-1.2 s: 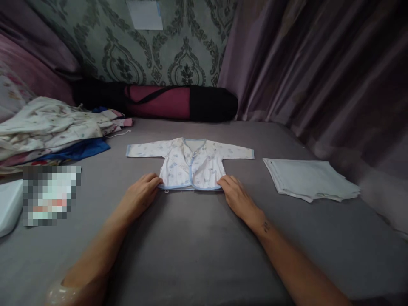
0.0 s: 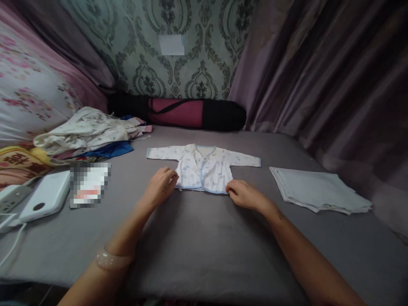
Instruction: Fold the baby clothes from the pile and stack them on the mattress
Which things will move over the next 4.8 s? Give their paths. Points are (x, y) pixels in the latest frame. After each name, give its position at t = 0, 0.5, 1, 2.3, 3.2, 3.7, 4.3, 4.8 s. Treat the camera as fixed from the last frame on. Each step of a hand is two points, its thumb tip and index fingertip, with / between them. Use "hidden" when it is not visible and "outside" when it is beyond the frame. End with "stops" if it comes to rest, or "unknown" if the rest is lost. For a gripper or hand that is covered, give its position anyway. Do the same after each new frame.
left hand: (178, 177)/(178, 181) (181, 172)/(184, 169) (178, 170)/(177, 175) (196, 181)/(196, 177) (204, 176)/(200, 180) (201, 175)/(200, 176) (202, 175)/(201, 177) (197, 179)/(198, 178)
right hand: (232, 191)/(227, 194) (202, 152)/(202, 156) (199, 155)/(200, 156) (201, 154)/(198, 154) (213, 157)/(211, 156) (209, 155)/(208, 151) (209, 158)/(204, 161) (205, 157)/(202, 159)

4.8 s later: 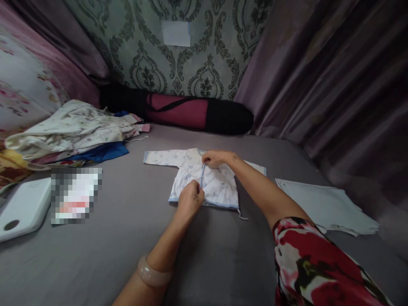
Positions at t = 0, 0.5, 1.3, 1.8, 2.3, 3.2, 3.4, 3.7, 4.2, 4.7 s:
left hand: (199, 190)/(200, 190) (201, 195)/(203, 192) (206, 198)/(205, 185) (201, 194)/(204, 188) (204, 193)/(207, 189) (208, 198)/(208, 186) (210, 199)/(210, 188) stops
right hand: (208, 164)/(204, 166) (205, 165)/(204, 164) (213, 174)/(216, 162) (213, 212)/(207, 193) (236, 200)/(234, 200) (222, 192)/(223, 180) (218, 187)/(221, 178) (209, 156)/(208, 160) (212, 162)/(208, 162) (210, 159)/(207, 159)

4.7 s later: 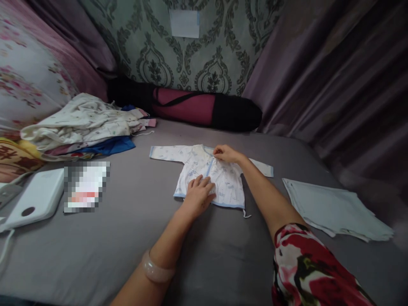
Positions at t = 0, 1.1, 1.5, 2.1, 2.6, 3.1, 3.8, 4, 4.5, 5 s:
left hand: (214, 196)/(215, 187) (210, 189)/(210, 183) (177, 180)/(174, 185) (180, 185)/(178, 190) (174, 196)/(173, 201) (167, 184)/(165, 193) (204, 186)/(201, 188) (208, 188)/(201, 187) (206, 187)/(205, 188) (220, 180)/(220, 171)
right hand: (216, 156)/(213, 156) (218, 161)/(222, 153) (212, 177)/(217, 166) (182, 183)/(182, 172) (184, 172)/(193, 161) (177, 193)/(184, 177) (216, 193)/(212, 186) (216, 194)/(212, 185) (217, 194)/(214, 183) (225, 187)/(225, 175)

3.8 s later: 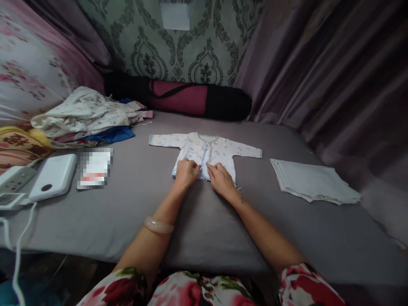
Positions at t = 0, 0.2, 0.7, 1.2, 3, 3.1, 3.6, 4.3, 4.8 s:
left hand: (200, 165)/(197, 168) (203, 167)/(198, 168) (202, 166)/(201, 168) (214, 160)/(214, 153) (235, 151)/(230, 141) (235, 152)/(230, 141) (235, 155)/(232, 141) (215, 130)/(212, 137) (209, 139)/(210, 136)
right hand: (211, 170)/(207, 165) (210, 171)/(207, 164) (212, 171)/(209, 163) (218, 165)/(218, 155) (259, 143)/(258, 145) (260, 142)/(259, 144) unknown

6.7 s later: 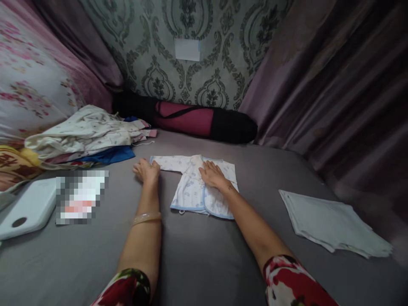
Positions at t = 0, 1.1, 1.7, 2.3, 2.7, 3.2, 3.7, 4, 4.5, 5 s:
left hand: (154, 161)/(147, 160) (156, 146)/(157, 148) (195, 144)/(199, 148) (191, 165)/(194, 155) (192, 167)/(194, 159) (199, 168)/(198, 160) (199, 167)/(196, 159) (188, 166)/(186, 160) (182, 183)/(181, 173) (179, 184)/(180, 174)
right hand: (200, 168)/(204, 162) (186, 165)/(191, 157) (216, 155)/(205, 159) (218, 164)/(216, 160) (226, 170)/(222, 164) (201, 169)/(200, 161) (211, 167)/(216, 161) (205, 168)/(205, 160) (199, 170)/(199, 162) (184, 168)/(187, 159)

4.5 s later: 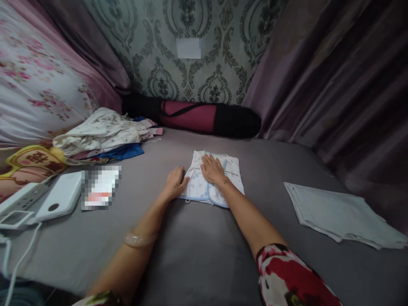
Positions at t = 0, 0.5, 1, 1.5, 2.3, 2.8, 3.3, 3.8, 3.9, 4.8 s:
left hand: (187, 177)/(186, 168) (184, 178)/(185, 168) (187, 180)/(189, 176) (210, 199)/(207, 195) (214, 196)/(215, 198) (203, 189)/(201, 178) (201, 188)/(198, 177) (200, 186)/(198, 176) (204, 187)/(204, 175) (182, 189)/(177, 192)
right hand: (202, 165)/(202, 157) (188, 164)/(191, 155) (200, 187)/(203, 181) (216, 187)/(217, 187) (213, 186)/(210, 186) (205, 192)/(205, 179) (207, 168)/(209, 160) (219, 165)/(223, 158) (221, 167)/(222, 159) (247, 207)/(245, 210)

